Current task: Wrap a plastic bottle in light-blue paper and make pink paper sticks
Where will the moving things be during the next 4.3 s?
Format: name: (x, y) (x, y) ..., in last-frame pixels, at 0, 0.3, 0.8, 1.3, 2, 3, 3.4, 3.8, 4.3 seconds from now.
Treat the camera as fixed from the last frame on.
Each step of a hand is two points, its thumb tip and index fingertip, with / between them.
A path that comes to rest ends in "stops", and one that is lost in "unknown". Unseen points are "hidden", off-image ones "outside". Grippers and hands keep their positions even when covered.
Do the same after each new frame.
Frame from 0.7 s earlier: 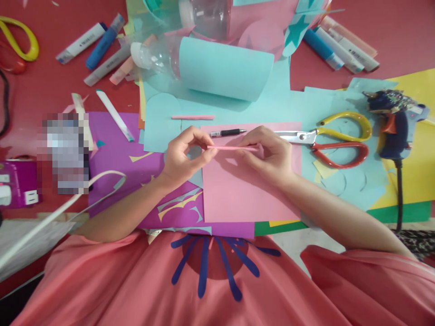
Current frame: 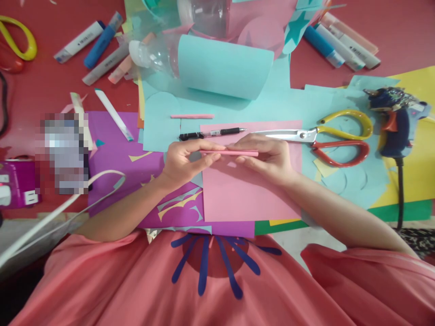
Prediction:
pink rolled paper stick: (229, 153) (229, 153) (230, 152) (231, 152) (220, 139) (224, 166) stops
light-blue paper piece with rounded end: (161, 121) (161, 121) (161, 121) (161, 121) (161, 121) (155, 119) (181, 136) (210, 147) (223, 149)
left hand: (222, 155)/(223, 150) (222, 155)/(223, 151) (222, 154)/(223, 151) (223, 154)/(223, 151) (217, 142)/(206, 144) (130, 79)/(128, 78) (147, 82)/(164, 87) (185, 119)/(191, 112) unknown
right hand: (232, 162)/(223, 155) (233, 161)/(222, 155) (234, 160)/(222, 155) (234, 158)/(227, 155) (242, 141)/(238, 139) (241, 148)/(230, 152) (230, 160)/(223, 151) (240, 150)/(230, 138) (256, 136)/(242, 131)

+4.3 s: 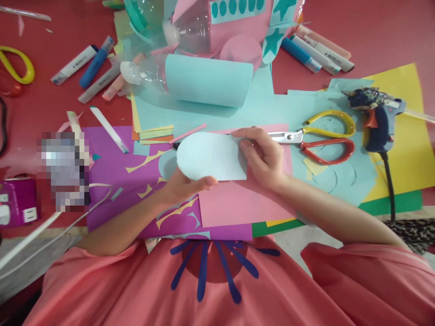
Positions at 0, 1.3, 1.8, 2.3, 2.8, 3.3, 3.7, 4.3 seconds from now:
light-blue paper piece with rounded end: (212, 157) (190, 135) (191, 136) (195, 140) (195, 140) (195, 141) (194, 140) (192, 138)
dark blue hot glue gun: (378, 114) hidden (316, 110) (298, 124) (295, 125) (293, 126) (289, 129) (284, 131)

